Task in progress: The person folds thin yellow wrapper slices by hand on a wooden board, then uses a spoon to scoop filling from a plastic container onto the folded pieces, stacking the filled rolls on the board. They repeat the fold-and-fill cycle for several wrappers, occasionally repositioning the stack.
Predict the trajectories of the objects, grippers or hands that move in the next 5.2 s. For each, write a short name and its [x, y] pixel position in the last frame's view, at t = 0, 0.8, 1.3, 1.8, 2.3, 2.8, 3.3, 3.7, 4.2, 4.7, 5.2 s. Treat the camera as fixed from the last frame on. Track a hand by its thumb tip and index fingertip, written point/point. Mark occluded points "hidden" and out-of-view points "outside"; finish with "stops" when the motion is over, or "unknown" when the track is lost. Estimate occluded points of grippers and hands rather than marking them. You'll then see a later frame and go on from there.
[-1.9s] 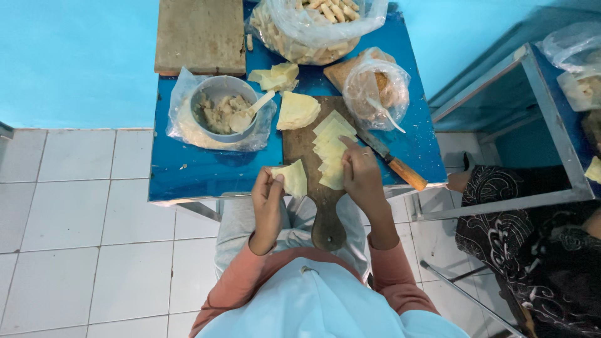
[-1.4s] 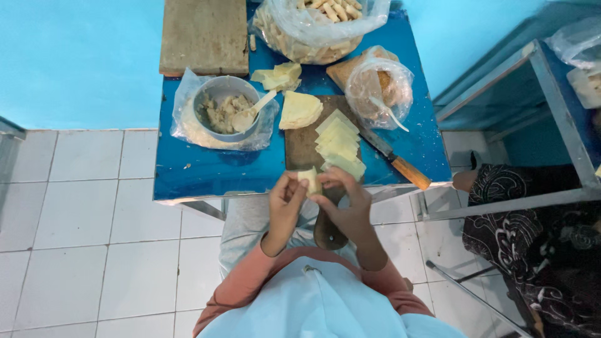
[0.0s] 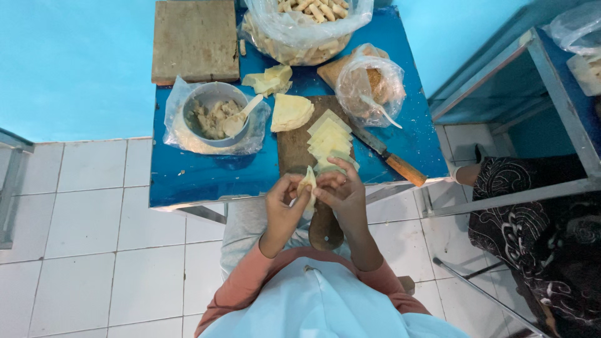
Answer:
thin yellow wrapper slices: [307, 184] [366, 169] [338, 173] [325, 182] [330, 186] [325, 192] [317, 189] [324, 178] [329, 187] stops
left hand: [309, 188]/[307, 183] [295, 98]/[287, 85] [330, 173]/[334, 169] [316, 187]/[317, 185] [327, 196]/[327, 185] [322, 192]/[323, 188] [296, 181]/[300, 180] [308, 183]/[303, 169] [330, 197]/[323, 190] [331, 198]/[322, 191] [319, 189]/[319, 187]
right hand: [318, 191]/[330, 160] [374, 171]/[385, 151] [348, 183]/[352, 176] [322, 198]/[338, 180] [338, 189]/[356, 172] [330, 195]/[350, 174] [332, 190]/[340, 161] [341, 189]/[358, 160] [331, 192]/[343, 168] [332, 192]/[345, 170] [326, 198]/[343, 166]

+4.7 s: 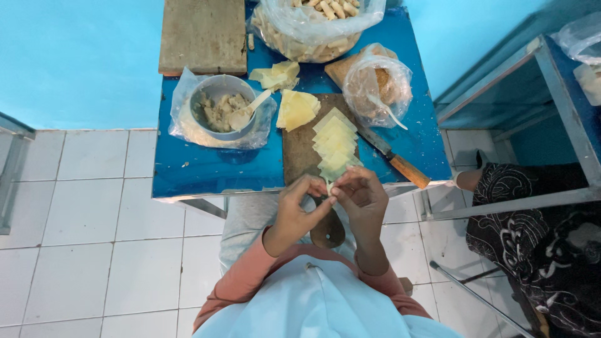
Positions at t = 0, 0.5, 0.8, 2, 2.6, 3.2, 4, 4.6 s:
round plastic container of filling: [224, 108] [224, 108] [224, 108] [224, 108] [224, 108] [224, 108] [227, 107] [262, 150]
white plastic soup spoon: [250, 110] [250, 110] [250, 110] [250, 110] [250, 110] [250, 110] [250, 110] [265, 159]
thin yellow wrapper slices: [331, 187] [331, 182] [322, 184] [347, 184] [340, 175] stops
left hand: [332, 197]/[324, 190] [321, 187]/[321, 186] [307, 178]/[308, 177] [341, 190]/[343, 185] [329, 176]/[324, 167] [323, 180]/[320, 149] [261, 132]/[189, 101] [286, 177]/[239, 139]
right hand: [334, 191]/[348, 169] [327, 197]/[346, 165] [336, 191]/[352, 159] [356, 187]/[366, 164] [346, 177]/[356, 153] [334, 192]/[341, 163] [296, 104]/[294, 72] [288, 155]/[275, 136]

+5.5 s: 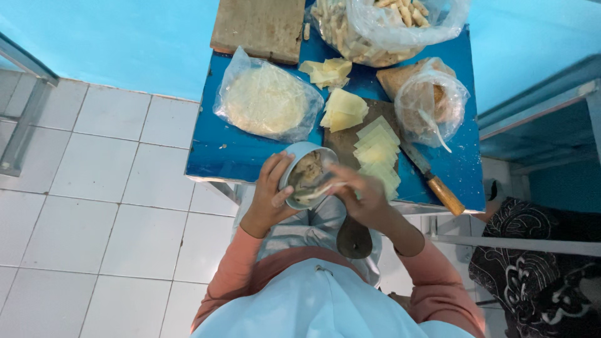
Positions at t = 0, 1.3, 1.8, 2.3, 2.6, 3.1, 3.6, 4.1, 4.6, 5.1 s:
white plastic soup spoon: [315, 192] [322, 188] [323, 184] [322, 195] [318, 185] [326, 186] [317, 190] [321, 190] [324, 187] [330, 180]
left hand: [312, 202]/[292, 186] [311, 205]/[300, 192] [310, 206]/[302, 192] stops
right hand: [336, 187]/[329, 168] [339, 184]/[331, 165] [341, 177]/[337, 166] [341, 189]/[337, 172] [336, 179]/[333, 167] [345, 179]/[347, 156] [328, 182]/[318, 159] [335, 180]/[328, 170] [339, 175]/[338, 153] [354, 174]/[359, 149]

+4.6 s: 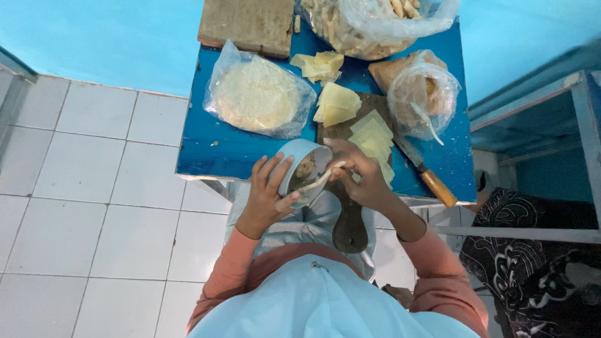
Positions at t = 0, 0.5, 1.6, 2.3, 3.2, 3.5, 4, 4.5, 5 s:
round plastic container of filling: [302, 172] [302, 172] [264, 97] stops
white plastic soup spoon: [318, 182] [324, 175] [360, 142] [352, 159] [341, 171] [344, 183] [346, 179] [340, 177] [342, 184]
left hand: [299, 200]/[300, 191] [300, 196]/[300, 190] [285, 118]/[221, 71] [352, 190]/[350, 170] [323, 188]/[325, 184] [325, 194]/[328, 192] [324, 192]/[326, 191] [321, 192]/[324, 194] [323, 195]/[325, 199]
right hand: [333, 170]/[331, 148] [347, 168]/[351, 143] [384, 163]/[379, 144] [360, 182]/[353, 170] [376, 192]/[356, 181] [390, 187]/[355, 171] [379, 195]/[374, 173] [371, 188]/[360, 177] [380, 190]/[367, 182]

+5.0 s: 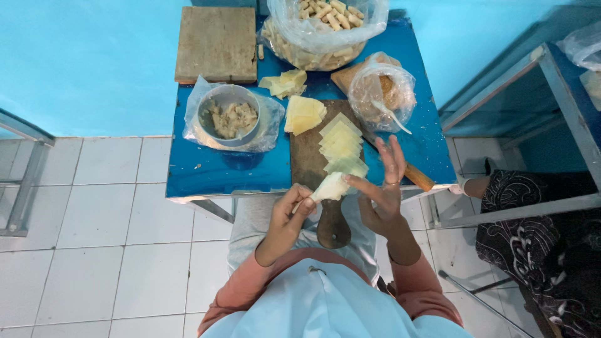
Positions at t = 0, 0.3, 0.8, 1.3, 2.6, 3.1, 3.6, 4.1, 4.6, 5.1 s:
white plastic soup spoon: [329, 187] [326, 182] [322, 181] [239, 123] [233, 125] stops
left hand: [311, 200]/[314, 203] [306, 197]/[311, 200] [304, 194]/[309, 198] [236, 127]/[223, 125] [331, 210]/[332, 191] stops
right hand: [365, 186]/[347, 179] [362, 190]/[345, 187] [362, 182]/[345, 178] [365, 197]/[365, 173] [372, 192]/[349, 174] [370, 189]/[343, 175] [378, 184]/[349, 163] [371, 174]/[354, 165] [365, 171]/[345, 162] [370, 167]/[345, 156]

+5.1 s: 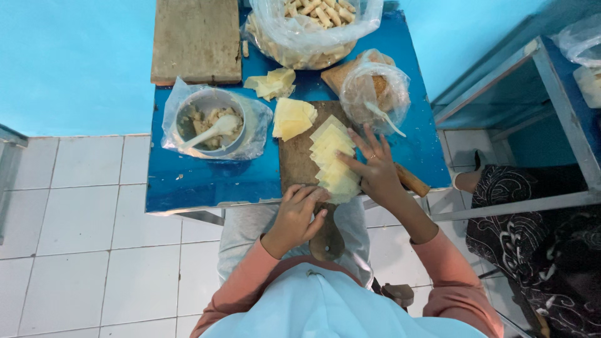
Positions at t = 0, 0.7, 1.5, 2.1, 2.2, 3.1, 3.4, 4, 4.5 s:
right hand: [363, 167]/[337, 156] [363, 160]/[344, 152] [360, 157]/[344, 140] [360, 154]/[335, 134] [357, 154]/[335, 135] [361, 144]/[337, 126] [356, 141]/[341, 126] [358, 137]/[341, 123] [361, 132]/[346, 119]

